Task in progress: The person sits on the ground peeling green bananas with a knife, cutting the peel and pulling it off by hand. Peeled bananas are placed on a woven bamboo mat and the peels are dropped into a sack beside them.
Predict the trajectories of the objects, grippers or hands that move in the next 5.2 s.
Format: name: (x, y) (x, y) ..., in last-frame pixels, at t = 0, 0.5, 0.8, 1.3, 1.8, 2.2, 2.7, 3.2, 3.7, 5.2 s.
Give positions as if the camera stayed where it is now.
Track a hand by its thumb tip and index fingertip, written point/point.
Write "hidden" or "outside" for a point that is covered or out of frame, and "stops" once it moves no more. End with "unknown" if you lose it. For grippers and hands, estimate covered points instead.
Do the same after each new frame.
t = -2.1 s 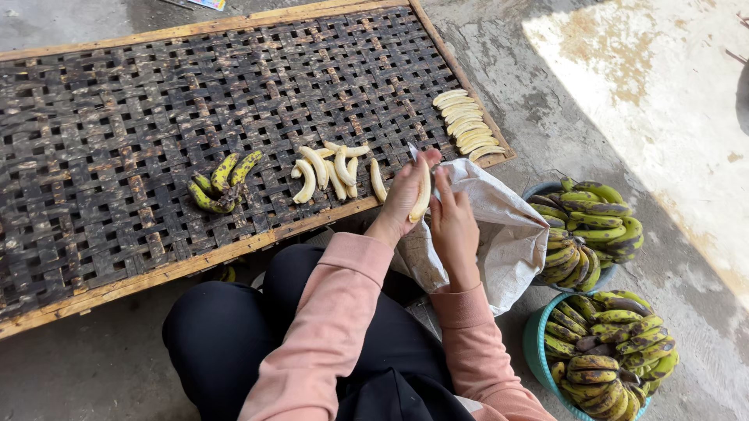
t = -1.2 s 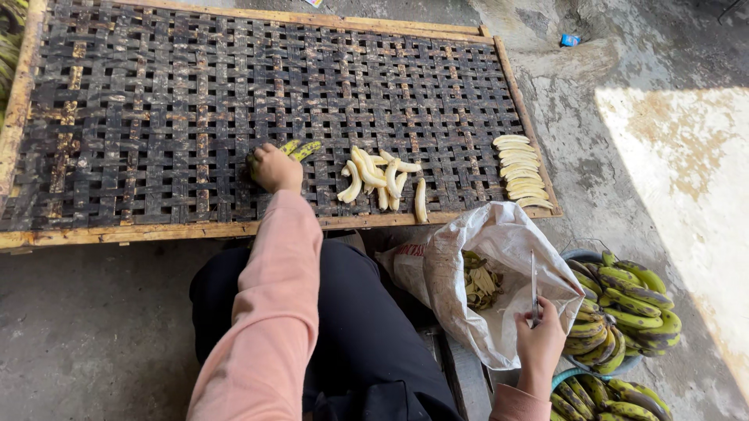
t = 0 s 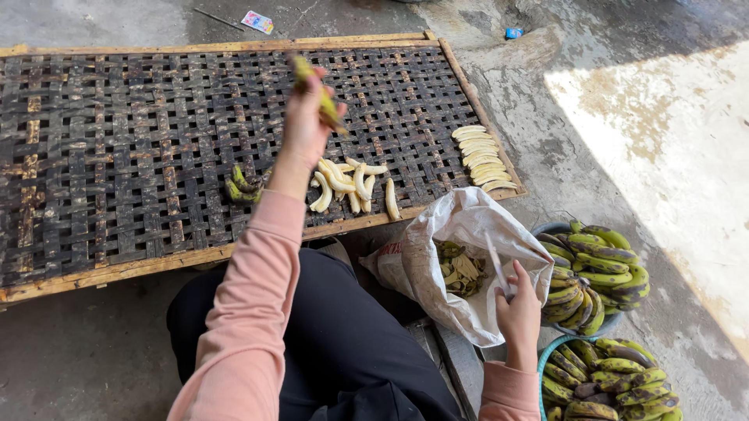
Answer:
kitchen knife: (499, 269) (498, 268) (522, 283) (528, 285) (524, 284) (521, 284) (525, 287) (524, 289) (523, 288) (505, 254)
green banana with dark patches: (318, 96) (463, 195) (459, 207) (468, 236) (480, 246) (478, 242) (466, 229) (465, 230) (465, 231) (490, 226)
left hand: (312, 73)/(324, 70) (471, 199)/(468, 189) (465, 212)/(457, 193) (482, 265)/(481, 238) (495, 266)/(494, 252) (491, 268)/(490, 247) (468, 243)/(466, 229) (431, 263)/(438, 257) (474, 247)/(457, 217) (480, 229)/(489, 217)
right hand: (496, 290)/(516, 262) (487, 283)/(525, 256) (506, 274)/(509, 254) (535, 277)/(512, 245) (530, 276)/(509, 245) (526, 273)/(509, 246) (530, 274)/(515, 249) (525, 277)/(515, 254) (523, 274)/(512, 252) (528, 241)/(496, 239)

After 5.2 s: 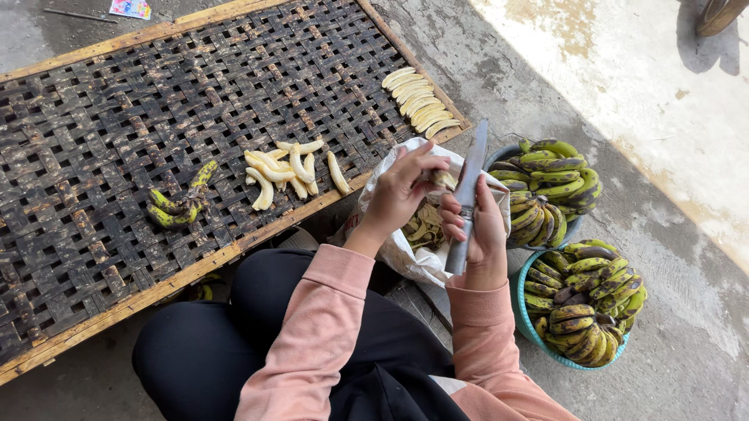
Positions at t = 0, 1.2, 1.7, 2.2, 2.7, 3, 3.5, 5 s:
kitchen knife: (467, 196) (469, 200) (487, 211) (490, 199) (519, 202) (474, 228) (386, 211) (391, 193)
green banana with dark patches: (440, 180) (424, 189) (422, 170) (436, 203) (412, 208) (372, 168) (360, 167) (388, 188)
left hand: (436, 181)/(441, 167) (420, 172)/(430, 170) (414, 160)/(434, 163) (443, 187)/(420, 169) (424, 212)/(430, 175) (359, 131)/(381, 133) (333, 140)/(355, 130) (369, 160)/(382, 158)
right hand: (486, 177)/(454, 185) (456, 193)/(454, 191) (478, 191)/(480, 188) (464, 195)/(459, 196) (501, 190)/(492, 196) (482, 198)/(480, 180) (398, 223)/(387, 195) (383, 206)/(389, 168)

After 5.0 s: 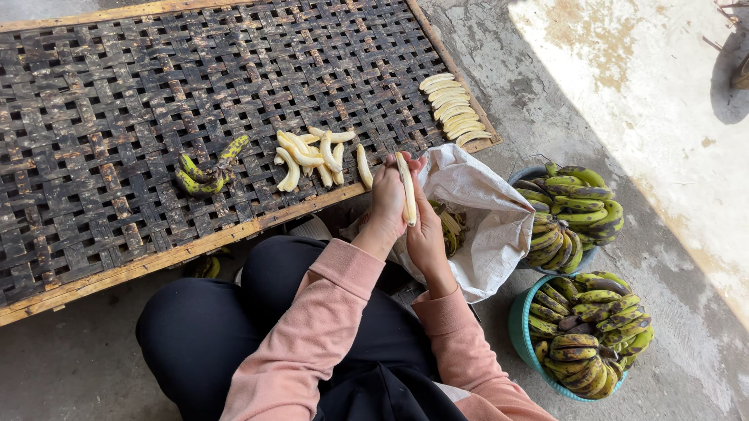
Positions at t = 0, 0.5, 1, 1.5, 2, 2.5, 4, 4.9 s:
kitchen knife: (412, 193) (421, 171) (485, 200) (494, 207) (498, 209) (469, 204) (470, 238) (485, 208)
green banana with dark patches: (407, 188) (399, 175) hidden hidden hidden hidden hidden hidden
speckled green banana: (233, 150) (233, 150) (233, 150) (233, 150) (224, 125) (438, 127) (398, 142) (453, 182)
curved blackened green banana: (194, 170) (194, 170) (194, 170) (157, 195) (143, 224) stops
curved spotted green banana: (197, 187) (197, 187) (197, 187) (161, 209) (170, 234) stops
left hand: (393, 158)/(407, 158) (416, 164)/(417, 157) (293, 140)/(275, 116) (198, 168)/(188, 154) (246, 137)/(231, 132) (435, 137)/(433, 117) (380, 139)/(378, 124) (444, 175)/(451, 171)
right hand: (402, 205)/(414, 168) (424, 187)/(448, 149) (478, 209)/(507, 182) (492, 222)/(518, 198) (497, 225)/(522, 202) (469, 213)/(494, 183) (484, 219)/(457, 217) (459, 210)/(467, 199)

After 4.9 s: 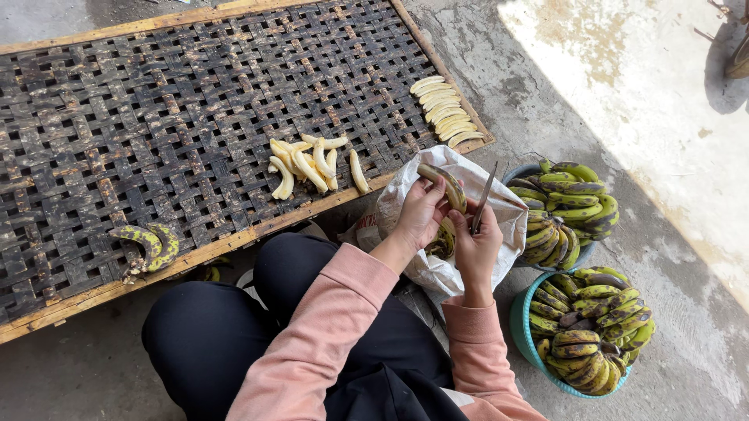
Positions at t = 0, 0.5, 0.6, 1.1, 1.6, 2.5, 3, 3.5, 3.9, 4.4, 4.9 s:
kitchen knife: (481, 208) (547, 217) (542, 218) (493, 207) (493, 210) (447, 228) (398, 211) (400, 211) (402, 197) (392, 177) (434, 172)
speckled green banana: (446, 184) (461, 216) (457, 199) (457, 207) (450, 210) (386, 171) (378, 169) (386, 178) (398, 189) (395, 188) (335, 146)
left hand: (439, 177)/(446, 173) (460, 210)/(475, 207) (452, 195)/(470, 191) (455, 195)/(463, 206) (457, 202)/(454, 187) (370, 132)/(388, 131) (348, 138)/(371, 133) (358, 144)/(380, 144) (377, 155)/(392, 155) (376, 151)/(401, 154) (344, 140)/(314, 140)
right hand: (455, 211)/(463, 200) (533, 208)/(526, 212) (531, 207)/(523, 212) (480, 202)/(470, 199) (476, 202)/(470, 204) (454, 217)/(452, 190) (406, 229)/(402, 198) (405, 222)/(403, 190) (402, 212)/(402, 180) (401, 196)/(399, 163) (433, 188)/(458, 152)

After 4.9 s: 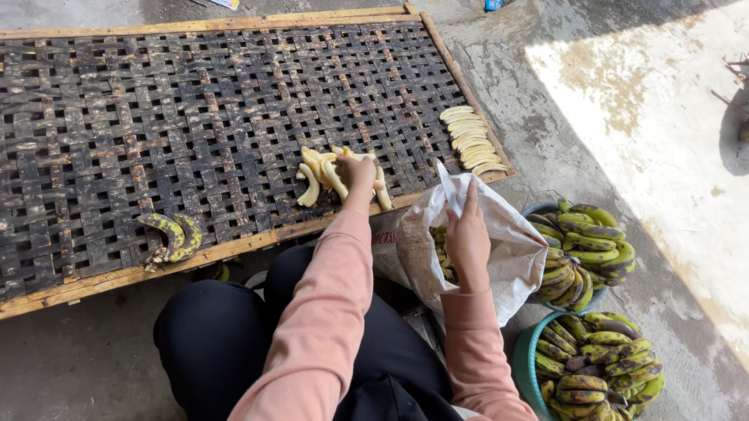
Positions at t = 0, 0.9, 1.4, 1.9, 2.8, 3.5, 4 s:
kitchen knife: (452, 196) (482, 228) (486, 232) (480, 233) (456, 236) (561, 258) (591, 257)
curved blackened green banana: (166, 227) (172, 224) (180, 184) (151, 225) stops
curved spotted green banana: (191, 236) (198, 232) (201, 186) (187, 232) stops
left hand: (366, 155)/(336, 151) (221, 266)/(170, 232) (214, 192)/(216, 186) (127, 218)/(107, 216) (357, 186)/(337, 138) (222, 318)/(206, 304) (229, 289)/(212, 269)
right hand: (449, 212)/(478, 180) (481, 245)/(506, 222) (484, 248)/(511, 225) (480, 249)/(505, 224) (438, 241)/(454, 205) (550, 266)/(567, 259) (580, 282)/(603, 271)

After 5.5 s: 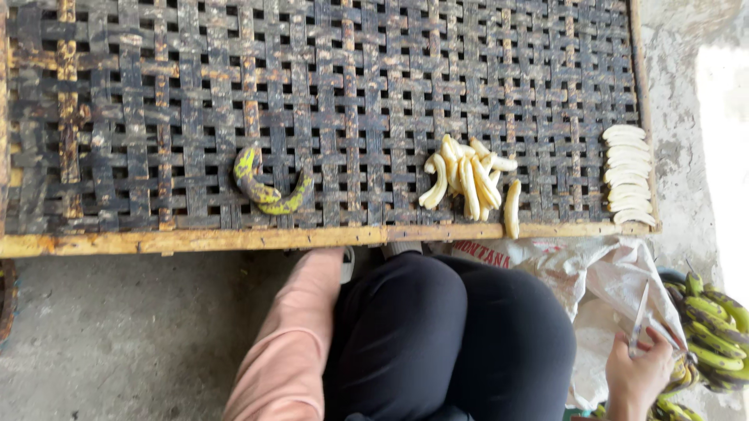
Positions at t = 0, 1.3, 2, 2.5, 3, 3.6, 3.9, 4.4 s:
kitchen knife: (639, 322) (641, 364) (622, 327) (634, 309) (598, 323) (607, 275) (613, 265) (583, 288)
curved blackened green banana: (249, 178) (249, 178) (249, 178) (240, 153) (643, 245) (677, 266) (670, 275) (689, 307)
left hand: (351, 192)/(342, 176) (402, 213)/(393, 207) (342, 301)/(347, 291) (294, 151)/(284, 143) (548, 201)/(569, 190) (574, 256)/(595, 251) (574, 269)/(596, 261) (600, 266)/(620, 251)
right hand: (620, 338)/(647, 337) (621, 362)/(648, 368) (603, 333)/(626, 335) (611, 319)/(636, 316) (622, 323)/(629, 294) (601, 300)/(620, 269) (608, 287)/(597, 272) (617, 282)/(581, 274)

